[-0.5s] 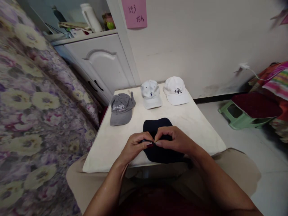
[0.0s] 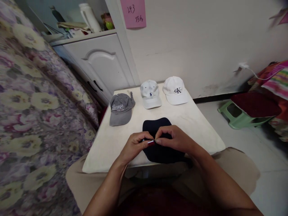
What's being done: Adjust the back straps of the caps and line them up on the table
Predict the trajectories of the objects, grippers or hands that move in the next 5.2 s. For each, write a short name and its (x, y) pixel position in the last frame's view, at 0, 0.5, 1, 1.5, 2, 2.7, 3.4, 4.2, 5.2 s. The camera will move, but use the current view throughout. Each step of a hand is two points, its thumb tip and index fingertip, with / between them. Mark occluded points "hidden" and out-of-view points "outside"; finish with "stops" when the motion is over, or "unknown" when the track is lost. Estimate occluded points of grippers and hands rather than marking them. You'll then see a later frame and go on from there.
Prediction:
left hand: (154, 142)/(153, 145) (153, 140)/(152, 142) (153, 139)/(152, 142) (154, 140)/(153, 142) (149, 139)/(152, 140) (145, 146)/(149, 145) (146, 144)/(150, 145) (149, 143)/(152, 143) (149, 143)/(152, 144)
right hand: (156, 141)/(157, 143) (156, 139)/(157, 140) (157, 138)/(157, 140) (157, 138)/(158, 140) (160, 135)/(159, 135) (153, 142)/(155, 144) (152, 144)/(153, 145) (155, 143)/(155, 144) (155, 143)/(155, 145)

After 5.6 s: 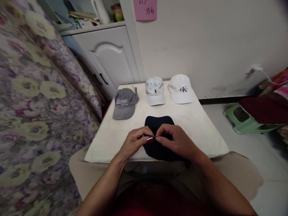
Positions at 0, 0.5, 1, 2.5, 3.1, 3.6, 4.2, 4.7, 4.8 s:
right hand: (157, 139)/(158, 140) (157, 140)/(157, 141) (159, 138)/(157, 140) (161, 137)/(162, 140) (160, 137)/(161, 139) (161, 139)/(163, 142) (162, 141)/(162, 144) (163, 143)/(164, 146) (163, 142)/(163, 146)

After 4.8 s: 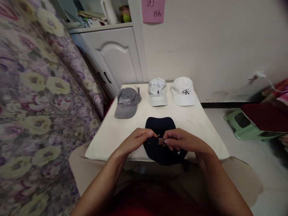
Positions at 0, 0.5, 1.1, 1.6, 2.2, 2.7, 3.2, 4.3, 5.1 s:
navy baseball cap: (163, 143) (163, 143) (162, 143) (163, 143) (163, 142) (163, 141) (163, 140) (165, 140) (170, 141)
left hand: (155, 133)/(156, 142) (159, 140)/(157, 144) (154, 133)/(158, 138) (162, 142)/(161, 144) (161, 136)/(159, 143) (156, 127)/(159, 138) (157, 128)/(159, 138) (157, 133)/(157, 135) (166, 125)/(166, 131)
right hand: (164, 143)/(165, 147) (165, 143)/(166, 148) (168, 142)/(168, 145) (168, 143)/(170, 148) (165, 142)/(167, 145) (165, 141)/(166, 145) (163, 138)/(166, 141) (172, 137)/(170, 135) (170, 136)/(169, 136)

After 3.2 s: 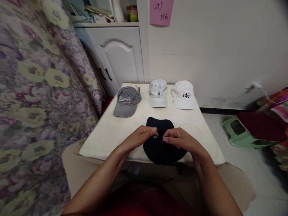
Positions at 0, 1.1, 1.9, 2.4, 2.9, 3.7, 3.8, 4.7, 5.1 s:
navy baseball cap: (162, 142) (164, 142) (169, 143) (163, 142) stops
left hand: (157, 129)/(158, 139) (157, 134)/(156, 137) (166, 127)/(166, 133) (164, 124)/(163, 128) (161, 142)/(165, 129) (160, 138)/(163, 133) stops
right hand: (163, 139)/(164, 142) (171, 139)/(169, 137) (169, 139)/(169, 138) (168, 138)/(167, 135) (168, 136)/(166, 134) (164, 137)/(165, 135) (164, 137)/(165, 135) (164, 133)/(164, 134) (166, 133)/(165, 133)

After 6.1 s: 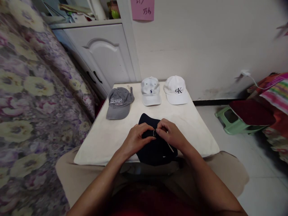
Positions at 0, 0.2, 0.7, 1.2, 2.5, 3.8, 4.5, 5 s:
right hand: (158, 130)/(160, 133) (159, 131)/(161, 133) (158, 132)/(159, 134) (157, 132)/(157, 134) (158, 131)/(157, 129) (156, 134)/(155, 133) (157, 137)/(155, 130) (162, 137)/(163, 139)

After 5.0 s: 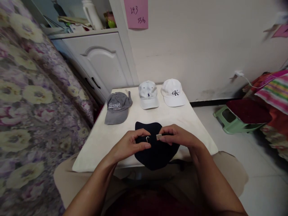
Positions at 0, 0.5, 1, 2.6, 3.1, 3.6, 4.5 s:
navy baseball cap: (154, 146) (155, 146) (155, 146) (159, 165) (155, 152) (152, 137) (151, 137)
left hand: (150, 143)/(150, 139) (154, 141)/(148, 149) (151, 142)/(144, 147) (138, 130)/(139, 136) unknown
right hand: (159, 140)/(160, 142) (159, 143)/(162, 148) (164, 139)/(167, 142) unknown

